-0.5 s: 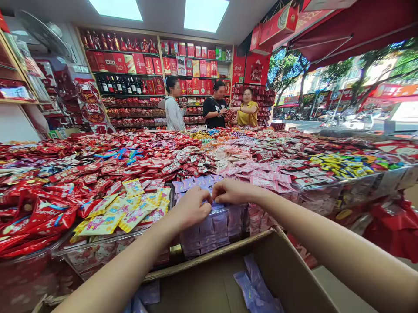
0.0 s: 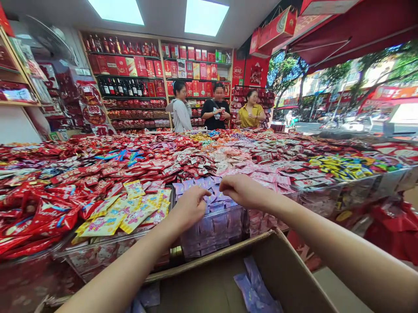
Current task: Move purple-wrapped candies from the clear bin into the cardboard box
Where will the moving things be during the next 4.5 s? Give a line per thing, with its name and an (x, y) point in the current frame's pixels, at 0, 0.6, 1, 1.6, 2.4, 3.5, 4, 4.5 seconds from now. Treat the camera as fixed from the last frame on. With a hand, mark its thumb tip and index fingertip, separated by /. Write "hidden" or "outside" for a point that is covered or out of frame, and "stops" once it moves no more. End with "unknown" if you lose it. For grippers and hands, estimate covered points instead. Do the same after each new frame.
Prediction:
purple-wrapped candy: hidden hidden hidden outside (200, 286) (208, 292) (237, 177) (231, 190)
left hand: (201, 200)/(211, 197) (214, 197)/(210, 198) (206, 191)/(211, 188) outside/(203, 273) (205, 300)/(206, 271) (203, 285)/(213, 300) (217, 206)/(222, 205) (222, 200)/(227, 204)
right hand: (226, 196)/(219, 198) (236, 307)/(232, 296) outside outside (204, 302)/(208, 284) (207, 274)/(217, 282) (247, 178)/(242, 177) (234, 185)/(226, 185)

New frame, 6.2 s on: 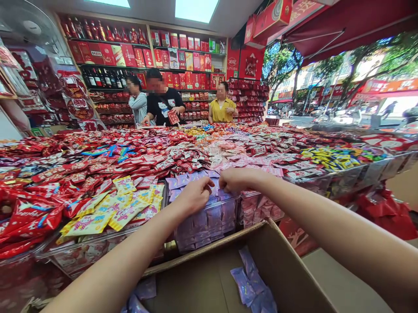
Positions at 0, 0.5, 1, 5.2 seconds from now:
left hand: (213, 188)/(216, 189) (209, 185)/(208, 184) unknown
right hand: (229, 191)/(223, 193) (228, 184)/(219, 187) (225, 186)/(215, 186) (207, 281)/(196, 281)

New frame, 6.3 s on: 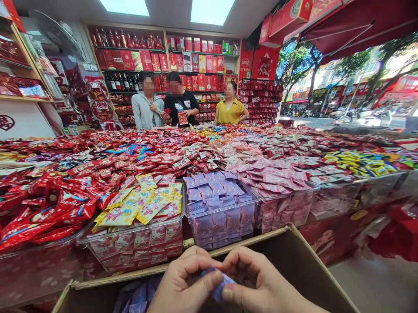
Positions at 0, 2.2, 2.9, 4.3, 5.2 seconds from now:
purple-wrapped candy: hidden hidden (196, 264) (201, 190) hidden
left hand: (222, 272)/(225, 271) (185, 252)/(196, 244) (189, 246)/(193, 256) stops
right hand: (222, 296)/(227, 282) outside (199, 267)/(202, 265) (208, 184)/(209, 186) unknown

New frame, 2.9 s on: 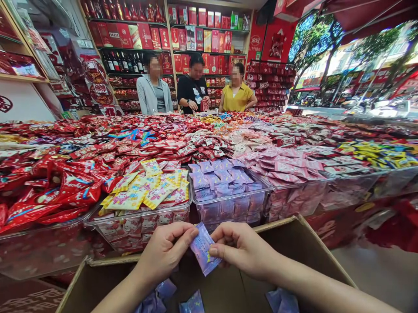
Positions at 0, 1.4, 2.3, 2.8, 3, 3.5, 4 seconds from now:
purple-wrapped candy: (204, 249) (207, 177) hidden hidden hidden hidden hidden
purple-wrapped candy: hidden hidden hidden hidden (213, 261) (220, 238) (220, 230)
left hand: (198, 232)/(201, 242) (197, 228)/(198, 242) (198, 229)/(199, 243) (195, 233)/(200, 232) (199, 239)/(204, 223) (221, 245)/(223, 230) (221, 248)/(212, 227)
right hand: (209, 252)/(210, 251) (215, 171)/(216, 173) unknown

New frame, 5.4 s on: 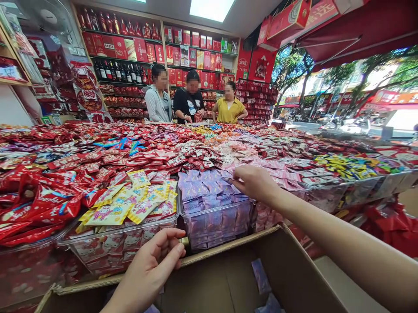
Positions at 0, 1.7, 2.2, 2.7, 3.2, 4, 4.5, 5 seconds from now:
purple-wrapped candy: hidden outside (201, 263) (196, 262) (212, 183) (200, 187) hidden hidden
left hand: (184, 242)/(186, 235) (185, 257)/(192, 255) (198, 264)/(205, 252) (188, 253)/(189, 237) (189, 249)/(192, 249) (190, 254)/(194, 256) (192, 255)/(195, 256) (190, 263)/(195, 254)
right hand: (234, 179)/(237, 179) outside (208, 251)/(211, 261) (218, 274)/(207, 267) (219, 177)/(218, 180) (205, 191)/(199, 189) unknown

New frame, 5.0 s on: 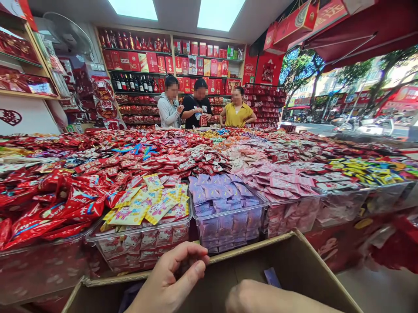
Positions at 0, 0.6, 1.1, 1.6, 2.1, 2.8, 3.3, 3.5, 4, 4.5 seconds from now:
purple-wrapped candy: hidden (214, 262) (216, 257) (213, 261) (227, 184) (222, 185) hidden hidden hidden hidden
left hand: (204, 263)/(208, 255) (216, 252)/(221, 254) (220, 264)/(210, 236) (206, 248)/(199, 229) (199, 248)/(201, 239) (203, 252)/(206, 249) (202, 253)/(206, 250) (203, 254)/(207, 253) (213, 270)/(219, 246) (221, 273)/(224, 247)
right hand: outside (219, 251)/(221, 253) (226, 258)/(222, 238) (226, 266)/(230, 263) (230, 180)/(231, 182) (228, 183)/(228, 186) unknown

